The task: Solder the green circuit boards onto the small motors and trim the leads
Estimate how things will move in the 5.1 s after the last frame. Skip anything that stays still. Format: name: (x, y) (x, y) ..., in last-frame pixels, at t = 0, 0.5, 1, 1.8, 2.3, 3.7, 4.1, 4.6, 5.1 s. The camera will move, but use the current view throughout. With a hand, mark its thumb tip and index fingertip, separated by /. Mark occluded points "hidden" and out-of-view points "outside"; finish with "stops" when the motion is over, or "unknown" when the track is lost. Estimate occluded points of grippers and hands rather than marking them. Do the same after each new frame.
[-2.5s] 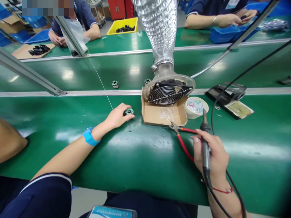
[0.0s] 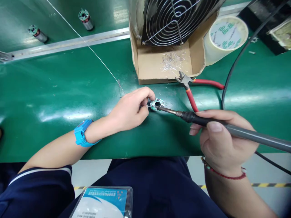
grey soldering iron: (218, 126) (214, 121) (211, 114) (207, 108) (221, 85) (231, 89) (217, 114) (216, 112) (201, 111)
red-handled side cutters: (191, 87) (191, 87) (191, 87) (179, 114) (193, 82) (191, 83) stops
silver solder wire: (91, 48) (59, 57) stops
small motor with green board: (156, 105) (154, 105) (155, 105) (156, 108) (141, 67) outside stops
small motor with green board: (85, 19) (85, 19) (85, 19) (85, 19) (85, 19) (115, 75) (159, 110) (178, 126) (172, 121)
left hand: (142, 106)/(152, 104) (149, 110)/(158, 101) (151, 113)/(159, 96) (158, 117)/(158, 103) (146, 78)/(140, 62) (120, 82)/(120, 70) (157, 121)/(160, 106) (173, 137)/(179, 127) (166, 131)/(171, 117)
right hand: (206, 121)/(198, 114) (204, 113)/(197, 110) unknown

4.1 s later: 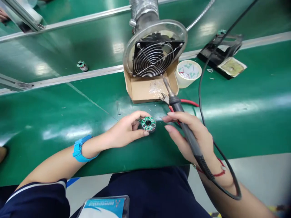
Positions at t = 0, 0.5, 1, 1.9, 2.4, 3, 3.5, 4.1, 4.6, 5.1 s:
grey soldering iron: (184, 125) (183, 124) (174, 124) (154, 121) (192, 132) (190, 129) (197, 117) (203, 104) (193, 117) (187, 120)
red-handled side cutters: (170, 102) (170, 102) (170, 102) (170, 102) (170, 102) (170, 102) (170, 102) (170, 102) (175, 121) (166, 123)
silver solder wire: (82, 94) (82, 94) (82, 94) (79, 83) (106, 78) (110, 82) (62, 54) stops
small motor with green board: (148, 124) (161, 135) (157, 132) (148, 118) (150, 118) (149, 118) (149, 118) (148, 119) (146, 121) (145, 120)
left hand: (148, 133)/(150, 121) (160, 145)/(165, 137) (156, 141)/(159, 129) (136, 120)/(139, 110) (136, 119)/(145, 112) (140, 119)/(149, 114) (146, 122)/(152, 113) (148, 124)/(153, 113) (151, 126)/(150, 115) (150, 124)/(149, 114)
right hand: (168, 127)/(166, 116) (162, 127)/(160, 112) (159, 127)/(158, 115) (151, 120)/(146, 114) (181, 126)/(178, 120) (188, 124)/(184, 122) unknown

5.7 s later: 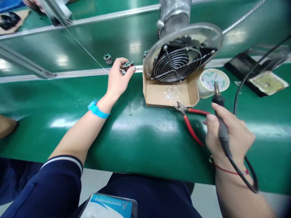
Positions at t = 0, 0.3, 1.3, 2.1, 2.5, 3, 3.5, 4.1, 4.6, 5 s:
grey soldering iron: (221, 121) (226, 121) (222, 123) (211, 145) (207, 140) (202, 140) (180, 132) (185, 135) (214, 156) (209, 156)
silver solder wire: (89, 53) (89, 53) (89, 53) (89, 53) (89, 53) (89, 53) (89, 53) (100, 75) (100, 77) (106, 82)
small motor with green board: (127, 65) (126, 52) (109, 56) stops
small motor with green board: (146, 54) (146, 54) (128, 56) (162, 133) (172, 142) (170, 140) (163, 127) (163, 122) stops
left hand: (134, 70)/(130, 64) (133, 60)/(128, 53) (130, 59)/(129, 52) (166, 146)/(165, 132) (176, 157)/(178, 140) (175, 154)/(171, 140) (158, 132)/(162, 124) (154, 124)/(157, 125) (147, 121)/(150, 123) (151, 122)/(153, 125)
right hand: (206, 118)/(214, 104) (213, 118)/(221, 102) (208, 117)/(215, 102) (183, 134)/(185, 119) (176, 133)/(179, 114) (176, 132)/(179, 118) (160, 132)/(171, 112) (168, 126)/(172, 113) (190, 145)/(190, 136) (187, 145)/(188, 137)

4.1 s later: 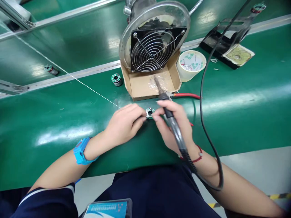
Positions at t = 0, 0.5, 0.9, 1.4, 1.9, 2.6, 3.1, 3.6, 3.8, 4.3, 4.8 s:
grey soldering iron: (172, 121) (201, 135) (197, 136) (191, 129) (212, 109) (195, 114) (193, 120) (203, 115) (201, 109) (184, 112) (220, 105)
red-handled side cutters: (174, 96) (174, 96) (174, 96) (174, 96) (174, 96) (179, 116) (174, 118) (171, 99) stops
silver solder wire: (75, 79) (76, 83) (84, 87) (89, 89) (89, 89) (89, 89) (89, 89) (89, 89) (86, 89) (101, 90) (14, 49)
left hand: (142, 118)/(145, 118) (136, 116)/(139, 118) (140, 116)/(143, 118) (146, 119)/(150, 109) (147, 120)/(150, 104) (154, 124)/(151, 115) (154, 124)/(152, 113) (143, 117)/(150, 103) (135, 109)/(139, 108) (136, 112)/(139, 116) (147, 119)/(150, 106)
right hand: (155, 116)/(155, 103) (179, 130)/(178, 121) (177, 131)/(176, 122) (176, 124)/(176, 117) (196, 105)/(203, 85) (180, 122)/(178, 111) (176, 122)/(179, 113) (184, 110)/(192, 89) (190, 110)/(193, 98) (176, 109)/(174, 107) (191, 100)/(199, 82)

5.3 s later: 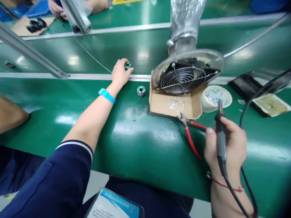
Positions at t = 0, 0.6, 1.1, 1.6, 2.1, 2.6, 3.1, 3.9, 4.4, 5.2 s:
grey soldering iron: (221, 136) (219, 141) (220, 165) (204, 155) (192, 154) (170, 142) (205, 157) (202, 150) (199, 151) (195, 153)
red-handled side cutters: (188, 125) (188, 125) (188, 125) (188, 125) (188, 125) (188, 125) (188, 125) (188, 125) (188, 125) (179, 149)
silver solder wire: (95, 59) (95, 59) (95, 59) (95, 59) (95, 59) (117, 89) (125, 93) (120, 97) stops
small motor with green board: (141, 91) (140, 93) (168, 142) (169, 150) (168, 148) (162, 133) (161, 134) (160, 133) (161, 133) (160, 138)
small motor with green board: (128, 65) (117, 73) (117, 73) (117, 73) (117, 73) (117, 73) (117, 73) (117, 73) (117, 73) hidden
left hand: (131, 71)/(129, 64) (142, 99)/(140, 91) (165, 152)/(174, 138) (164, 158)/(175, 150) (165, 157)/(170, 146) (150, 129)/(152, 124) (151, 132)/(158, 129) (156, 138)/(164, 130) (157, 140)/(165, 129) (161, 146)/(163, 134)
right hand: (204, 131)/(219, 117) (205, 132)/(215, 121) (189, 144)/(199, 128) (176, 143)/(176, 125) (172, 143)/(171, 131) (163, 137)/(159, 122) (201, 153)/(194, 144) (196, 144)/(190, 139) unknown

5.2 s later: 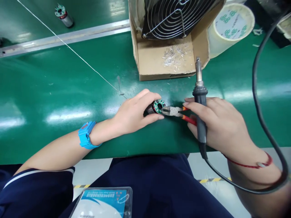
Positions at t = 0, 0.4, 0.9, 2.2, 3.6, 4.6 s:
grey soldering iron: (201, 112) (207, 99) (230, 82) (233, 83) (212, 105) (173, 107)
red-handled side cutters: (182, 113) (188, 96) (198, 75) stops
silver solder wire: (75, 52) (75, 52) (75, 52) (75, 52) (75, 52) (46, 28)
small motor with green board: (156, 107) (156, 96) (92, 8) (60, 3) stops
small motor with green board: (64, 16) (64, 16) (64, 16) outside (170, 114) (166, 91)
left hand: (159, 116)/(160, 101) (160, 106)/(157, 90) (100, 21)/(91, 7) (78, 27)/(69, 19) (170, 129)/(176, 112) (146, 114)/(148, 77)
right hand: (185, 119)/(180, 107) (189, 103)/(191, 92) (208, 78)/(214, 61) (216, 73)/(220, 58) (174, 105)/(177, 72) (155, 106)/(153, 86)

